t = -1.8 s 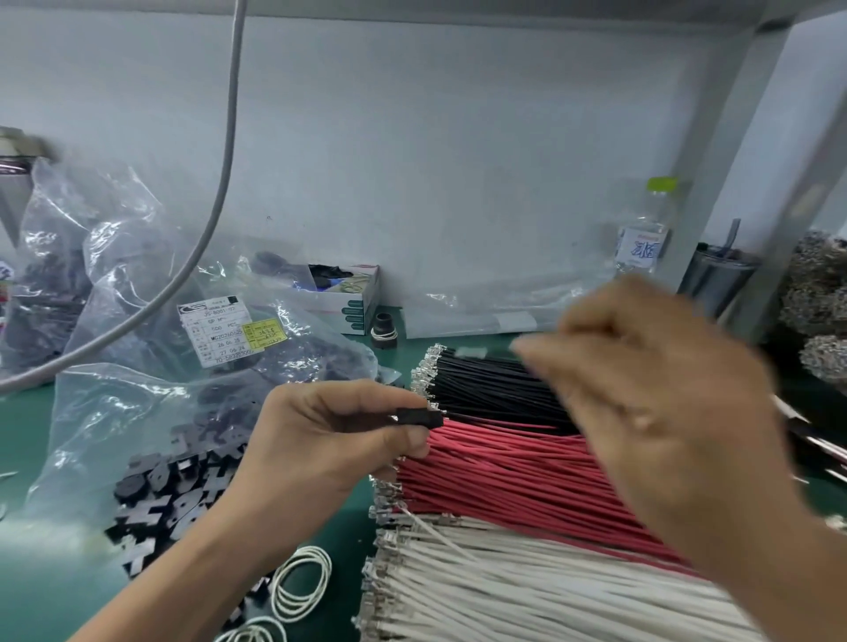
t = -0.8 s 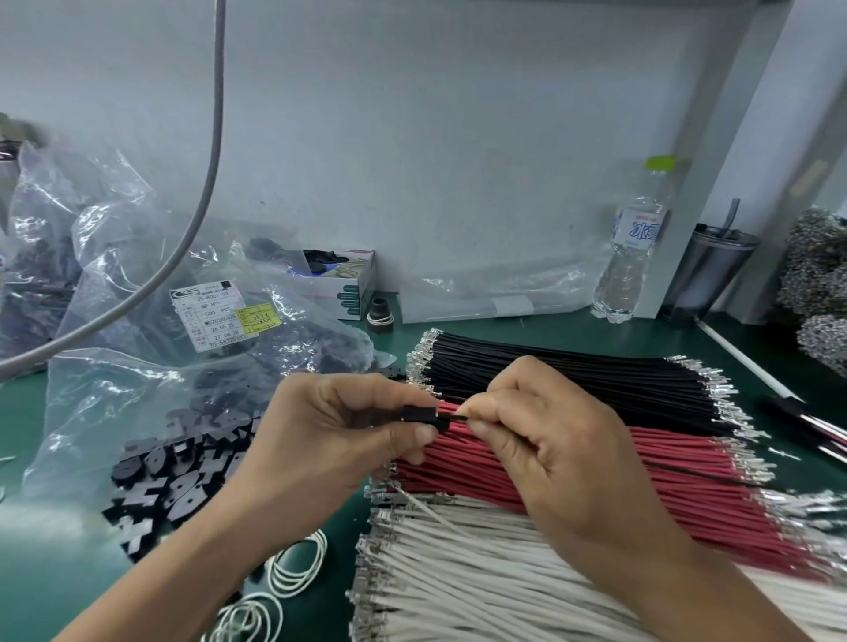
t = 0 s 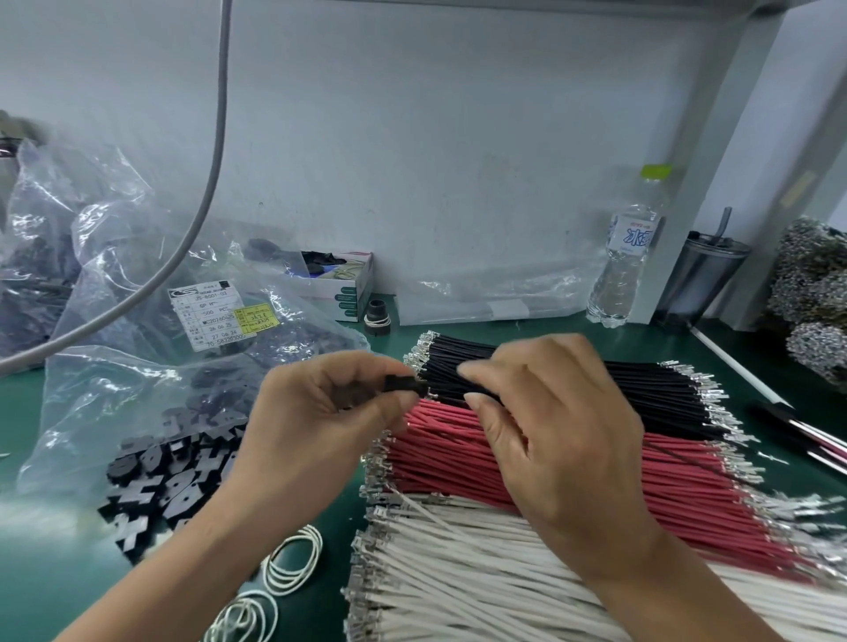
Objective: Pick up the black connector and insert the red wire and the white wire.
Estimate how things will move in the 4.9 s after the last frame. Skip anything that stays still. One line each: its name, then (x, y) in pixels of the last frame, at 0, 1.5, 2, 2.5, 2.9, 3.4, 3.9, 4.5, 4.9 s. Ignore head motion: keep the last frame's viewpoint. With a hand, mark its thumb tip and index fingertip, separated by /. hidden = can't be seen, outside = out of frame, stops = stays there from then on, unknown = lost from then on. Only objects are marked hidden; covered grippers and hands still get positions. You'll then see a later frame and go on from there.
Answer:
black plastic connector: (404, 384) (397, 375) (413, 405) (416, 404) (401, 393) (402, 395) (401, 394) (412, 410) (408, 409)
black wire: (446, 388) (456, 367) (480, 389) (504, 411) (522, 428) (455, 410) hidden hidden hidden
red wire: hidden (455, 389) (448, 409) (452, 410) (521, 417) (457, 403) (456, 403) (448, 408) (443, 409)
white wire: hidden hidden hidden hidden hidden (440, 446) (456, 411) (451, 414) (445, 415)
left hand: (412, 403)/(415, 372) (393, 375)/(407, 372) (408, 390)/(425, 399) (429, 429)/(429, 406) (413, 409)/(410, 392) (414, 407)/(410, 388) (417, 413)/(413, 392) (426, 436)/(429, 414) (426, 433)/(428, 413)
right hand: (480, 382)/(480, 369) (483, 393)/(468, 401) (471, 405)/(463, 413) (464, 415)/(472, 429) (410, 581)/(412, 509) (453, 468)/(454, 468) (484, 421)/(481, 431) (478, 409)/(478, 423) (470, 405)/(469, 418)

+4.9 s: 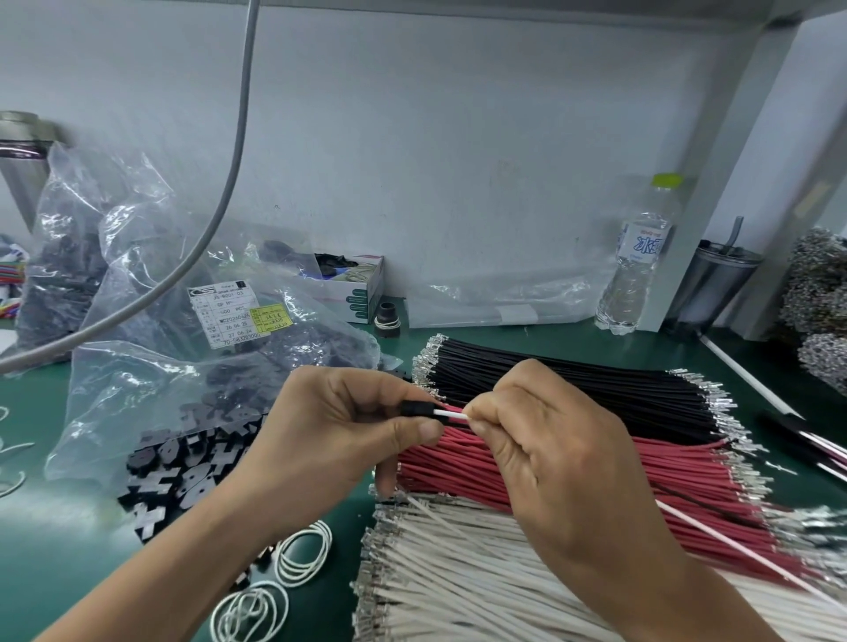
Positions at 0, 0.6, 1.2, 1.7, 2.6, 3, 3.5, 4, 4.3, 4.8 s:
black plastic connector: (418, 409) (432, 419) (435, 428) (411, 371) hidden hidden hidden hidden hidden hidden
red wire: (453, 409) hidden hidden (468, 384) hidden hidden hidden hidden hidden hidden
white wire: (454, 416) (456, 416) (462, 433) (504, 392) hidden hidden hidden hidden hidden hidden
black plastic connector: hidden hidden hidden hidden hidden hidden (338, 371) (398, 376) (418, 394) (416, 398)
black wire: hidden hidden hidden hidden hidden hidden (498, 273) (475, 360) (473, 394) (476, 399)
left hand: (436, 432)/(437, 413) (453, 442)/(454, 423) (454, 449)/(462, 432) (417, 396)/(422, 375) unknown
right hand: (479, 407)/(477, 419) (473, 403)/(466, 395) (481, 419)/(482, 435) (493, 401)/(483, 395) unknown

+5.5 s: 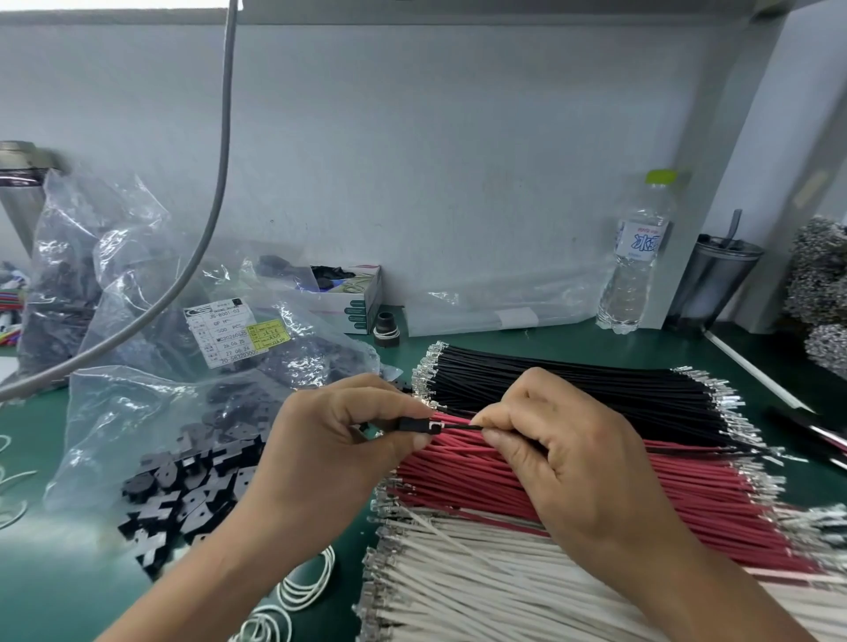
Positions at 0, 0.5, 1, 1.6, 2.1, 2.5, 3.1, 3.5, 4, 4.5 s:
black plastic connector: (414, 425) (426, 434) (386, 382) (393, 381) (412, 393) (413, 399) (413, 407) (423, 414) (417, 417) (405, 409)
black wire: (463, 426) (458, 433) (438, 375) (439, 372) (474, 379) (471, 387) (467, 400) hidden hidden hidden
red wire: hidden hidden hidden (464, 404) (465, 400) (469, 417) (463, 413) (455, 415) (453, 423) (487, 422)
left hand: (424, 442)/(434, 410) (437, 449)/(442, 418) (395, 395)/(392, 373) (384, 388)/(386, 364) (399, 393)/(415, 393) (411, 395)/(420, 399) (408, 392)/(423, 407) (414, 396)/(434, 406) (427, 440)/(434, 407) (418, 422)/(422, 408)
right hand: (482, 431)/(472, 429) (467, 429)/(468, 440) (467, 424)/(470, 414) (496, 419)/(463, 405) (488, 408)/(478, 410) (484, 412)/(482, 415) (486, 413)/(480, 421) (473, 416)/(471, 432) (471, 422)/(472, 442) (430, 570)/(437, 522)

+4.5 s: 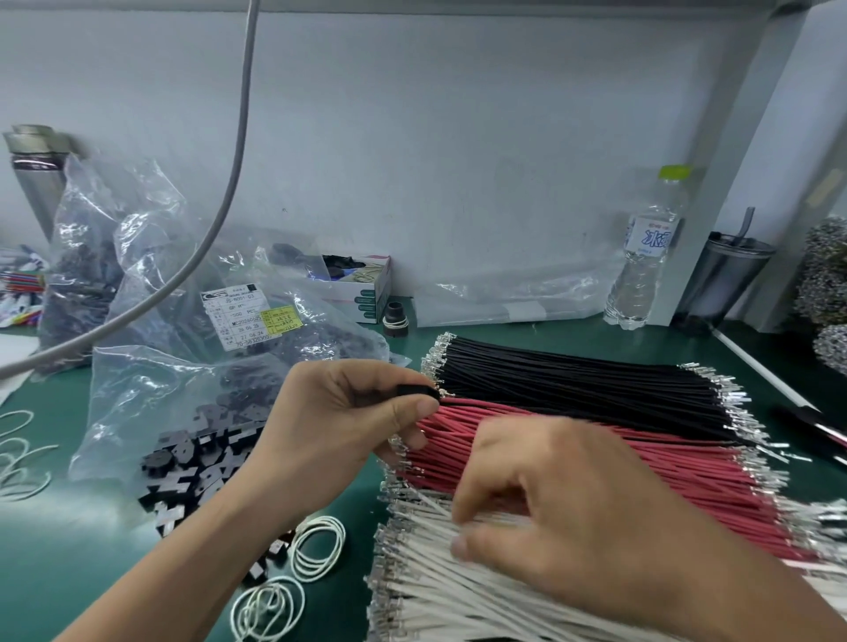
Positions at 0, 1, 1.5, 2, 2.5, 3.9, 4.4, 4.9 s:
black plastic connector: (417, 393) (417, 397) (419, 398) (417, 404) (425, 407) hidden hidden outside
red wire: (496, 408) (472, 407) (469, 412) (463, 405) (460, 406) hidden hidden hidden
white wire: hidden (476, 391) (469, 404) (466, 410) (459, 415) hidden hidden outside
left hand: (429, 406)/(433, 393) (431, 420)/(434, 391) (432, 424)/(438, 390) (428, 425)/(442, 395) (439, 427)/(447, 398) unknown
right hand: (440, 544)/(446, 501) (501, 395)/(506, 407) (494, 402)/(488, 417) (494, 408)/(488, 417) (476, 411)/(476, 422) unknown

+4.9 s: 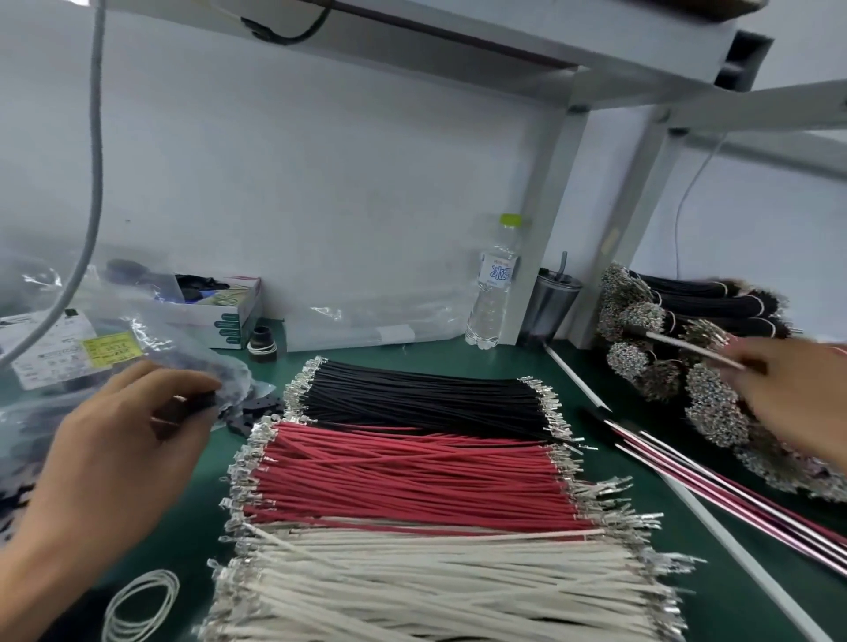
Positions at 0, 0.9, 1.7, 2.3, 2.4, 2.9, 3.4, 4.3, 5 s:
black plastic connector: (199, 401) (202, 409) (205, 402) (241, 406) (253, 411) (281, 433) (279, 440) (284, 445) (283, 446)
black wire: hidden hidden (359, 342) (351, 387) (348, 405) (344, 428) (342, 440) (330, 442) (324, 442)
left hand: (197, 415)/(202, 386) (222, 428)/(232, 395) (224, 416)/(226, 387) (249, 425)/(252, 390) (256, 432)/(262, 395) (286, 450)/(289, 417) (290, 459)/(293, 423) stops
right hand: (721, 365)/(702, 368) (354, 392)/(349, 382) (387, 332)/(373, 342) (386, 392)/(362, 388) (384, 404)/(360, 408) (373, 426)/(355, 425) (368, 438)/(354, 446) (351, 432)/(345, 439) (340, 431)/(338, 445)

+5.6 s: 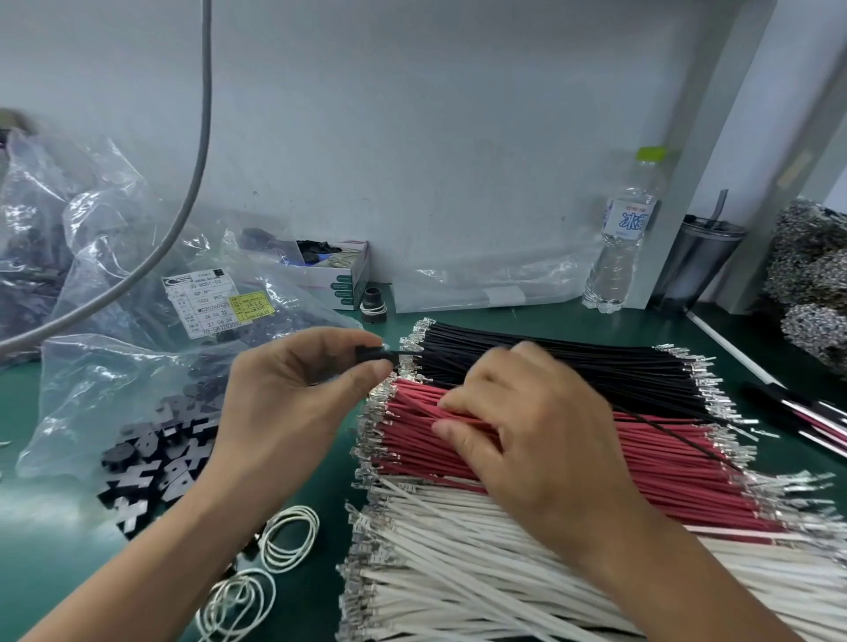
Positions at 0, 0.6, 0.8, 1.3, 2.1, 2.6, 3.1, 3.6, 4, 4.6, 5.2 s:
black plastic connector: (376, 356) (369, 349) (385, 350) (402, 364) (423, 381) (417, 396) (410, 386) (400, 379) (402, 380) (412, 392) (410, 403)
black wire: (443, 357) (437, 359) (446, 359) hidden hidden (452, 411) (562, 414) hidden hidden hidden hidden
red wire: hidden (452, 393) (451, 380) (453, 377) (444, 387) (450, 397) (548, 407) (470, 391) (460, 389) (467, 394) (459, 396)
white wire: hidden hidden hidden hidden hidden hidden hidden (479, 407) (467, 382) (470, 403) (463, 408)
left hand: (389, 372)/(380, 347) (380, 360)/(377, 323) (376, 354)/(383, 327) (383, 362)/(406, 361) (416, 391)/(421, 362) (427, 420)/(434, 393) (423, 405)/(422, 383) (411, 396)/(411, 376) (411, 398)/(411, 376) (425, 416)/(424, 388) (423, 421)/(425, 399)
right hand: (436, 419)/(445, 409) (470, 402)/(459, 401) (479, 389)/(457, 379) (475, 378)/(458, 376) (470, 384)/(453, 384) (468, 398)/(461, 408) outside/(510, 628) (513, 427)/(491, 417) (499, 397)/(494, 403) (504, 401)/(500, 416) (499, 404)/(494, 408)

